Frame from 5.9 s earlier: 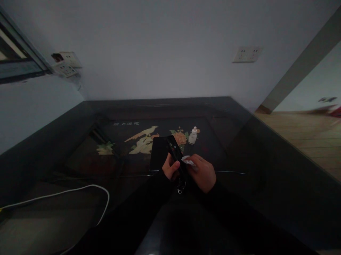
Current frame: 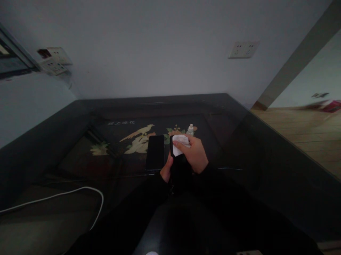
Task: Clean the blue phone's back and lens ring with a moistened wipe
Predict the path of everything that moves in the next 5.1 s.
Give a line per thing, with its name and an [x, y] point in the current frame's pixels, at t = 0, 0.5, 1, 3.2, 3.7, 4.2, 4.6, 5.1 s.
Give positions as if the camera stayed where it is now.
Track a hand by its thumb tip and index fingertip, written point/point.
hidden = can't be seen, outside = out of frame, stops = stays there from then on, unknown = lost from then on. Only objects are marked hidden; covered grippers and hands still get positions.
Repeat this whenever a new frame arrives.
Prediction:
dark blue phone with round camera ring: [181, 163] [177, 163] [177, 163] hidden hidden [180, 171] stops
white wipe: [180, 145] [178, 152] [177, 158] [185, 158] [180, 184] [184, 203] [192, 193] [197, 181]
right hand: [174, 142]/[174, 141] [173, 154]/[172, 149] [175, 162]/[173, 159] [186, 166]/[176, 166] [182, 180]/[174, 182] [184, 193]/[178, 200] [190, 189]/[186, 190] [196, 174]/[192, 173]

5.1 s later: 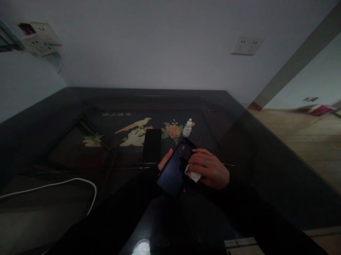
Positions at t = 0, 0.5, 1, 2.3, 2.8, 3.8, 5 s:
dark blue phone with round camera ring: [176, 166] [177, 168] [179, 166] [178, 161] [176, 160] [176, 160] [178, 161]
white wipe: [193, 174] [189, 140] [190, 141] [183, 139] [182, 149] [186, 144] [185, 140]
left hand: [171, 149]/[191, 161] [173, 149]/[193, 162] [173, 151]/[191, 164] [169, 151]/[184, 153] [169, 149]/[183, 148] stops
right hand: [193, 168]/[189, 167] [192, 144]/[185, 141] [187, 142]/[183, 141] [179, 139]/[176, 138] [185, 149]/[179, 150] [181, 143]/[180, 144] [187, 142]/[182, 141]

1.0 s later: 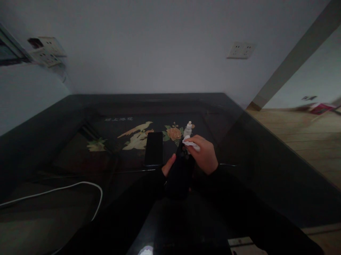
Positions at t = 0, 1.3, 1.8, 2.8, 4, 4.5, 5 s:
dark blue phone with round camera ring: [181, 167] [179, 162] stops
white wipe: [190, 143] [184, 141] [183, 150] [187, 145] [185, 142] [184, 141] [178, 151]
left hand: [175, 153]/[192, 165] [171, 153]/[186, 155] [170, 151]/[184, 150] [170, 151]/[182, 149] [172, 154]/[182, 148] [172, 152]/[189, 156] [170, 151]/[181, 148]
right hand: [188, 144]/[183, 143] [179, 142]/[177, 140] [186, 151]/[180, 152] [182, 145]/[181, 146] [187, 144]/[182, 143] [184, 144]/[178, 143] [182, 150]/[175, 148]

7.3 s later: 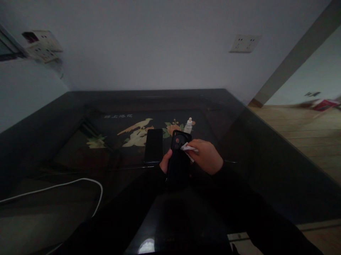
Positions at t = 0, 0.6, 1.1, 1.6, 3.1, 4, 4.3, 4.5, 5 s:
white wipe: [188, 149] [185, 146] [183, 152] [186, 146] [190, 141] [184, 148] [218, 131] [224, 140] [206, 141]
right hand: [188, 147]/[185, 149] [187, 148]/[181, 148] [186, 151]/[180, 150] [188, 148]/[181, 147] [189, 143]/[184, 142] [188, 149]/[179, 146] [213, 131]/[212, 130] [218, 137]/[219, 137] [200, 142]/[200, 141]

